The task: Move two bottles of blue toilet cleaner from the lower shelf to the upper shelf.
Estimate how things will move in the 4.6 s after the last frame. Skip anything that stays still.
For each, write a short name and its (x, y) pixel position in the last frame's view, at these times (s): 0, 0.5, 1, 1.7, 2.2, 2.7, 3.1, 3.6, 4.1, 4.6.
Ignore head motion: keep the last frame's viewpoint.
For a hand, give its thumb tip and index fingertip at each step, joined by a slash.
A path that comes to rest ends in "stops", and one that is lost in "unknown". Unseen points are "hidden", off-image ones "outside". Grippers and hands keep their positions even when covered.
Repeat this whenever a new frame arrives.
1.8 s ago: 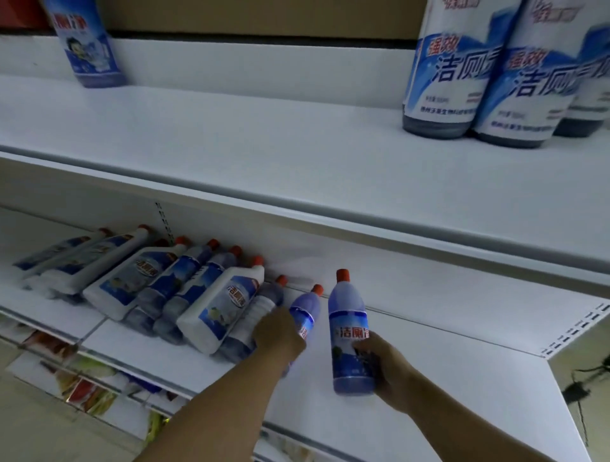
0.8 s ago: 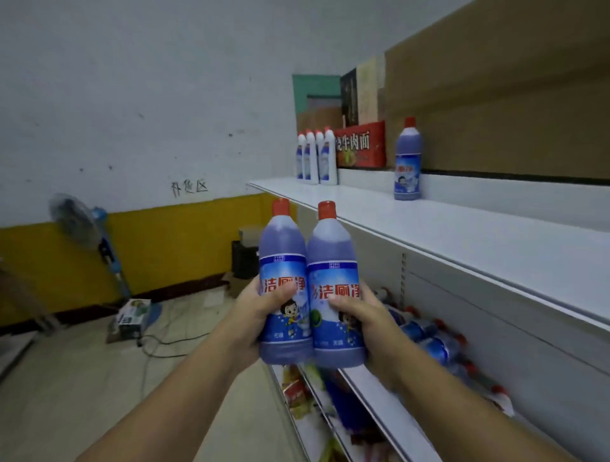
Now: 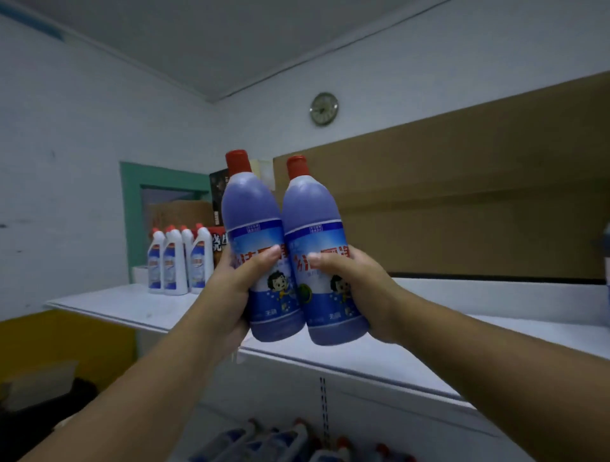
blue toilet cleaner bottle with cartoon label: (259, 251) (296, 232) (376, 268) (364, 267) (362, 265) stops
blue toilet cleaner bottle with cartoon label: (319, 255) (343, 229) (388, 257) (383, 266) stops
left hand: (281, 254)/(278, 234) (295, 238)/(294, 225) (367, 270)/(352, 252) (362, 284)/(347, 229) (354, 287)/(346, 231) (352, 260)/(354, 240) (338, 291)/(351, 279) outside outside outside
right hand: (309, 265)/(300, 253) (326, 232)/(335, 223) (368, 258)/(374, 255) (364, 273)/(371, 265) (361, 275)/(378, 258) (375, 256)/(403, 252) (356, 281)/(362, 262) outside outside outside

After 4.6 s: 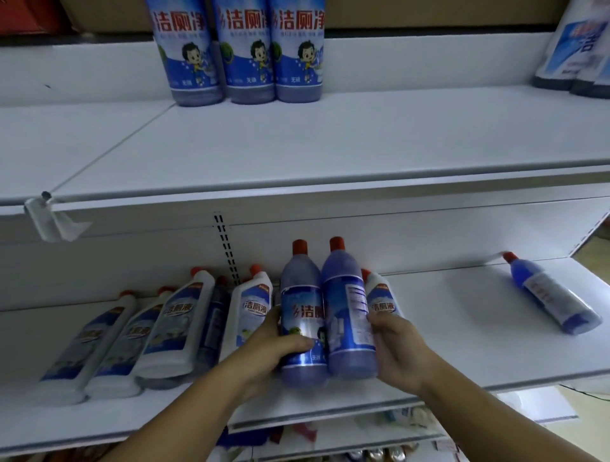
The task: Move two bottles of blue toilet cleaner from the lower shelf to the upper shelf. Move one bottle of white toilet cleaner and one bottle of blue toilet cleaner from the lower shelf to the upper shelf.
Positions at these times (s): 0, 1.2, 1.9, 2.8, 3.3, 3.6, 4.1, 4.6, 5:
blue toilet cleaner bottle with cartoon label: (302, 316) hidden hidden outside outside outside outside hidden hidden
blue toilet cleaner bottle with cartoon label: (347, 311) hidden hidden outside outside outside outside hidden hidden
white angled-neck toilet cleaner bottle: (383, 303) (383, 303) (383, 303) (383, 303) (383, 303) (383, 303) (383, 303) (383, 303) (409, 318)

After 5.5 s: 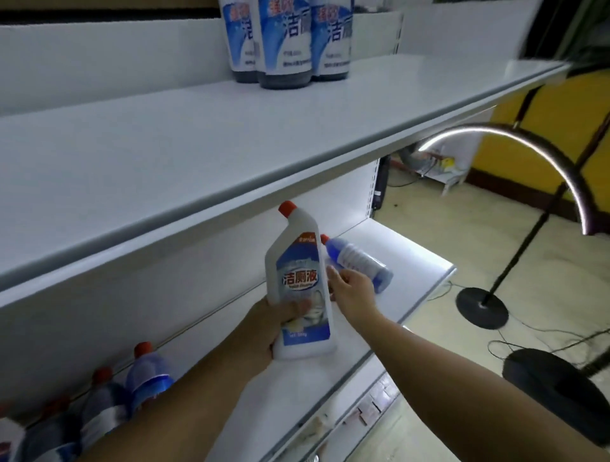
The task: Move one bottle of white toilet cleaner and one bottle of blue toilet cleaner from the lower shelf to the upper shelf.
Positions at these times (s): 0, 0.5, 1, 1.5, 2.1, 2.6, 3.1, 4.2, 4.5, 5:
white angled-neck toilet cleaner bottle: (298, 286) (314, 269) (346, 306) hidden hidden hidden outside hidden hidden hidden
dark blue cleaner bottle with white label: (358, 264) (357, 263) (409, 317) outside hidden outside outside outside hidden hidden
left hand: (315, 307)/(311, 290) (328, 298)/(325, 278) (361, 338)/(358, 314) unknown
right hand: (330, 268)/(329, 280) (348, 281)/(368, 266) (409, 344)/(383, 317) outside/(603, 267) unknown

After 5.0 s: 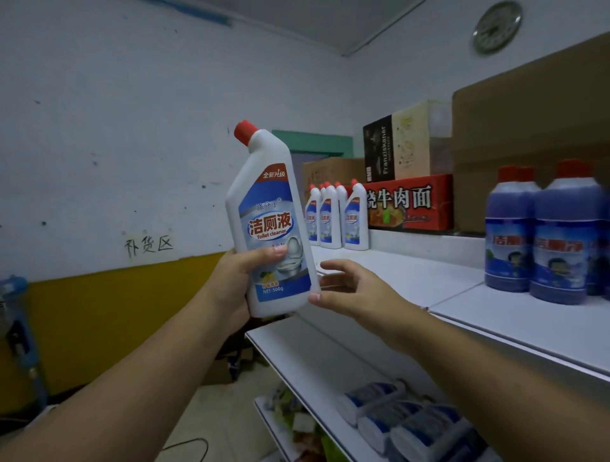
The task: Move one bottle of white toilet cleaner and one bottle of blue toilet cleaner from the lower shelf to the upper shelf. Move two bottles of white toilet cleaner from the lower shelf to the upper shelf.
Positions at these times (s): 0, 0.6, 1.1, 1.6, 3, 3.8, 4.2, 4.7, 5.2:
white angled-neck toilet cleaner bottle: (271, 227) (258, 214) (296, 200) (338, 212) stops
white angled-neck toilet cleaner bottle: hidden hidden hidden hidden hidden (380, 406) (380, 406) (391, 413) (393, 421)
white angled-neck toilet cleaner bottle: hidden hidden hidden hidden hidden (417, 415) (417, 415) (422, 426) (425, 425)
left hand: (288, 255)/(288, 234) (264, 231)/(267, 220) (295, 215)/(302, 205) (342, 221)/(341, 211) (345, 242)/(357, 235) (308, 320)/(323, 318) (354, 398)/(374, 389) (383, 421)/(387, 408) (398, 420)/(396, 413)
right hand: (308, 290)/(317, 259) (279, 250)/(290, 235) (313, 255)/(328, 241) (325, 261)/(342, 256) (328, 260)/(343, 256) (316, 314)/(327, 315) (387, 407)/(416, 414) (399, 420)/(420, 441) (398, 422)/(431, 443)

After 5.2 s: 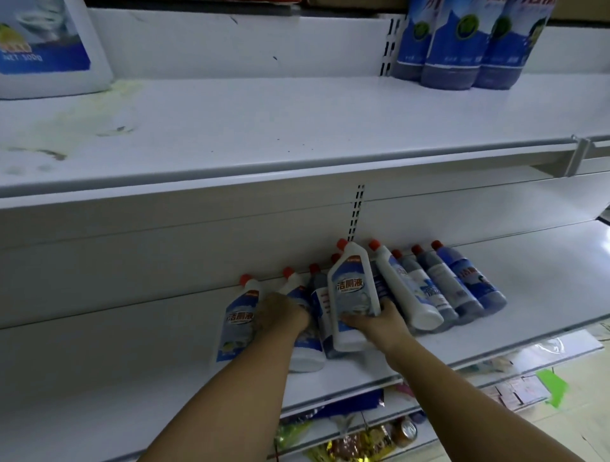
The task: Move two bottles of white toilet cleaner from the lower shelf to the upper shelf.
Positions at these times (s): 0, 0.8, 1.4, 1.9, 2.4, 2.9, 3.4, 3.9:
white angled-neck toilet cleaner bottle: (300, 322) (216, 361) hidden hidden outside outside outside outside
white angled-neck toilet cleaner bottle: (353, 295) (295, 332) outside hidden outside outside outside outside
left hand: (306, 316)/(289, 311) (235, 402)/(237, 362) unknown
right hand: (338, 319)/(361, 304) (298, 387)/(287, 338) unknown

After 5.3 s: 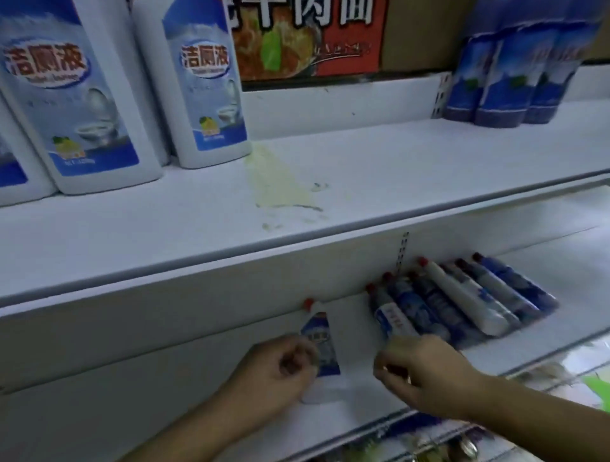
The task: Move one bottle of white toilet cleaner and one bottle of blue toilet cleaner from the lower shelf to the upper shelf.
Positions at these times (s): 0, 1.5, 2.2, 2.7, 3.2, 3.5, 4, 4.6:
white angled-neck toilet cleaner bottle: (320, 351) (427, 339) hidden outside (190, 38) (204, 49) (195, 8) (195, 8)
dark blue cleaner bottle with white label: (391, 319) (504, 355) outside outside outside (311, 26) outside outside
left hand: (301, 364)/(309, 358) (440, 405)/(429, 348) unknown
right hand: (374, 375)/(378, 379) (506, 371)/(456, 345) outside unknown

